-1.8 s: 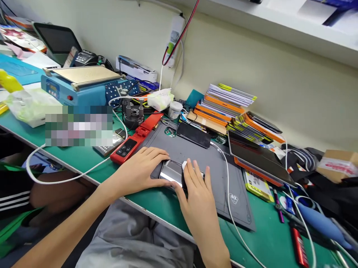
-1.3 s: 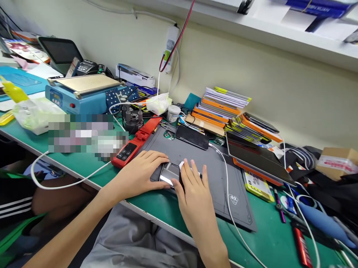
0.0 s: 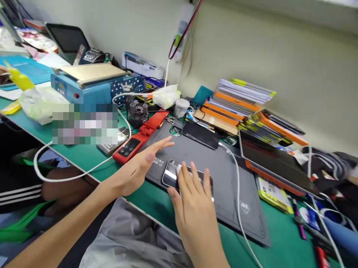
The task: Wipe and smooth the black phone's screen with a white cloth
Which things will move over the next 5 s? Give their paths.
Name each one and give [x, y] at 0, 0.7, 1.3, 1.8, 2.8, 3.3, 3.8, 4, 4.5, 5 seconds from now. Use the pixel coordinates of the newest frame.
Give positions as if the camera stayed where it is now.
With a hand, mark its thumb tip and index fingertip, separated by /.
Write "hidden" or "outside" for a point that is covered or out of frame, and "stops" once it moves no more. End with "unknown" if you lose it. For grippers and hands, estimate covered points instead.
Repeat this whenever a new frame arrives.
white cloth: [179, 170] [183, 184] [176, 170] [172, 164] [159, 178] [189, 191] [195, 203] [196, 178] [197, 185] [210, 202]
left hand: [153, 149]/[171, 136] [158, 156]/[173, 143] [162, 158]/[173, 144] [162, 158]/[173, 144] [157, 159]/[167, 145] unknown
right hand: [170, 191]/[179, 169] [167, 200]/[177, 174] [165, 194]/[174, 170] [164, 187]/[172, 165] [145, 197]/[162, 170] [190, 202]/[208, 184] [196, 212]/[209, 189] [198, 193]/[207, 172] [203, 203]/[212, 181] [235, 214]/[230, 194]

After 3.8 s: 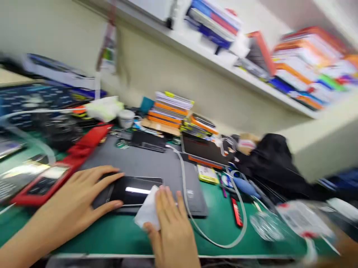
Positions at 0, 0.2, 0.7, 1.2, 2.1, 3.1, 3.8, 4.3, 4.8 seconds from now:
white cloth: [149, 209] [150, 183] [148, 190] [162, 200] [193, 180] stops
black phone with silver rim: [134, 191] [132, 188] [132, 192] [137, 191] [143, 185] [141, 190] [141, 188] stops
left hand: [115, 204]/[119, 176] [118, 195]/[121, 171] [112, 204]/[119, 175] [113, 202]/[123, 179] [122, 198]/[132, 166] [102, 198]/[125, 188] [103, 198]/[122, 186] [101, 194]/[120, 184] [104, 197]/[120, 185]
right hand: [145, 217]/[156, 188] [146, 197]/[153, 174] [150, 204]/[158, 180] [176, 200]/[171, 185] [166, 201]/[166, 181] [167, 202]/[162, 185] [167, 204]/[163, 184] [167, 204]/[163, 184] [167, 207]/[162, 186]

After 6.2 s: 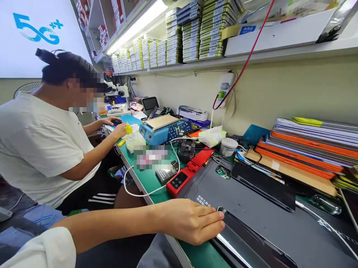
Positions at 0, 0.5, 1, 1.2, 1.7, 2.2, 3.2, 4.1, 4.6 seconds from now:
black phone with silver rim: [252, 247] [237, 227] [247, 252] [245, 253] [245, 251] [246, 250] [254, 257] [256, 263] outside
left hand: [215, 229]/[222, 223] [218, 231]/[220, 221] [209, 231]/[220, 227] [204, 225]/[218, 227] [213, 235]/[223, 211] [209, 230]/[222, 226] [208, 229]/[237, 237] unknown

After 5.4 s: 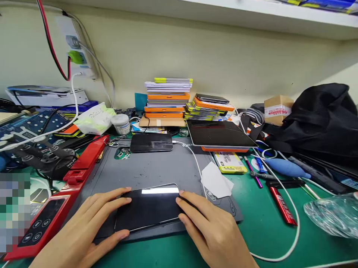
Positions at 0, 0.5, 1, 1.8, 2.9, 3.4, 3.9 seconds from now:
right hand: [186, 213]/[176, 201] [187, 209]/[178, 197] [189, 213]/[178, 202] [192, 213]/[178, 199] [199, 207]/[179, 198] [195, 207]/[178, 199] [220, 192]/[210, 175]

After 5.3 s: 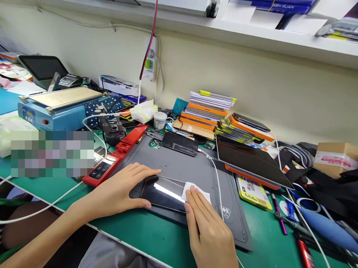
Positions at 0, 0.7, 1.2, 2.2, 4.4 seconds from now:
white cloth: [194, 194] [197, 205] [196, 195] [189, 190] [181, 188]
right hand: [189, 211]/[188, 192] [186, 230]/[185, 208] [181, 217]/[183, 196] [171, 219]/[177, 193] [158, 211]/[165, 186]

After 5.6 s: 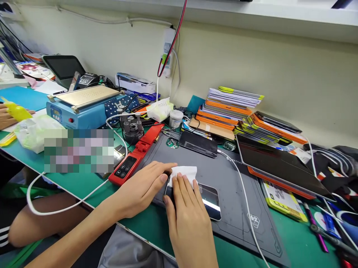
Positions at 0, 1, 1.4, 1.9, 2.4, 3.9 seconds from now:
white cloth: [184, 176] [172, 177] [211, 194] [179, 182] [208, 189] [227, 231]
left hand: [166, 176]/[177, 166] [157, 165]/[166, 173] [157, 169]/[162, 184] [158, 167]/[166, 169] [161, 169]/[170, 169] [172, 207]/[179, 179]
right hand: [169, 199]/[176, 178] [157, 205]/[162, 183] [201, 224]/[203, 198] [153, 213]/[167, 187] [193, 208]/[202, 185] [223, 200]/[223, 202]

